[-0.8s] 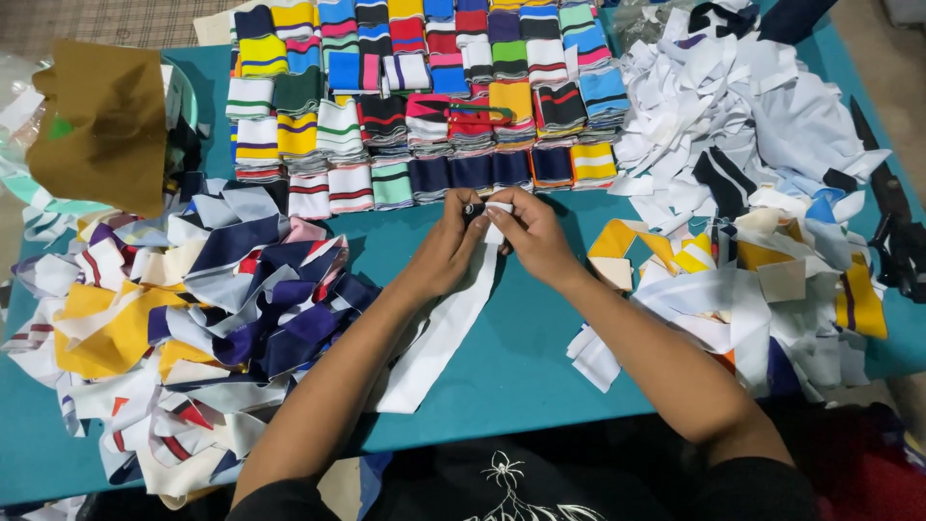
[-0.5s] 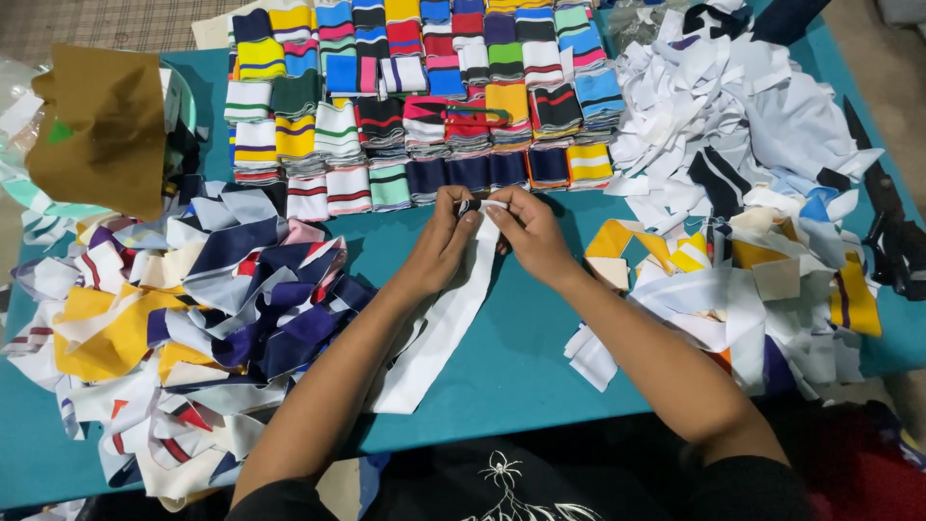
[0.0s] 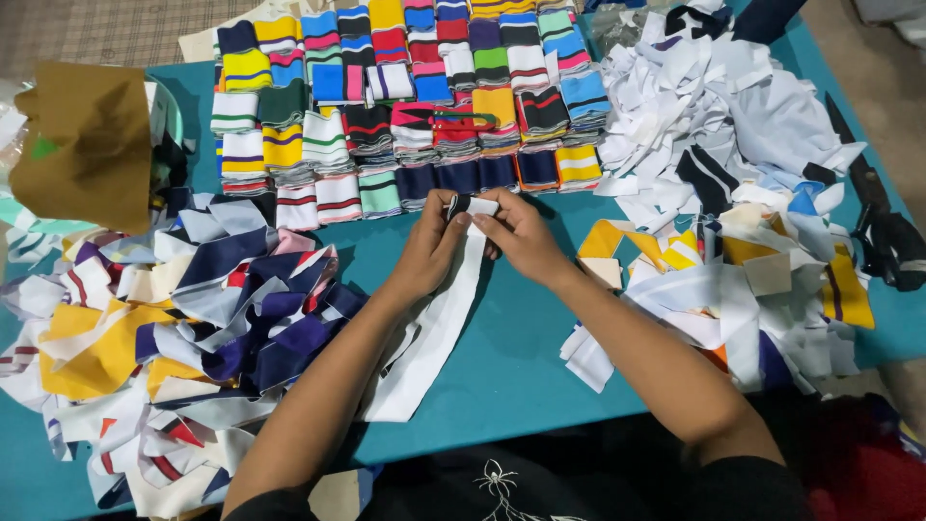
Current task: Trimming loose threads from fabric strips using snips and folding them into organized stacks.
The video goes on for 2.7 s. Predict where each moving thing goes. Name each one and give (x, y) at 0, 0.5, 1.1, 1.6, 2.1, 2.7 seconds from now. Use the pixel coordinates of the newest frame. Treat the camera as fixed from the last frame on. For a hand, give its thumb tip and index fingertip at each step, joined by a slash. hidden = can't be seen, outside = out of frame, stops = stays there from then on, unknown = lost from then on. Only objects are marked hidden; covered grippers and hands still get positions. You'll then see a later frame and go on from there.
white fabric strip with black stripe: (441, 316) (442, 313) (437, 306) (434, 298) (465, 265) (483, 264)
left hand: (462, 214)/(463, 207) (459, 213)/(462, 208) (464, 221)/(466, 210) (458, 221)/(462, 204) (478, 245)/(481, 229) (449, 359)/(463, 359)
right hand: (475, 215)/(470, 209) (475, 220)/(466, 212) (478, 215)/(470, 208) (490, 211)/(469, 202) (537, 162)/(536, 162) (527, 169)/(532, 160)

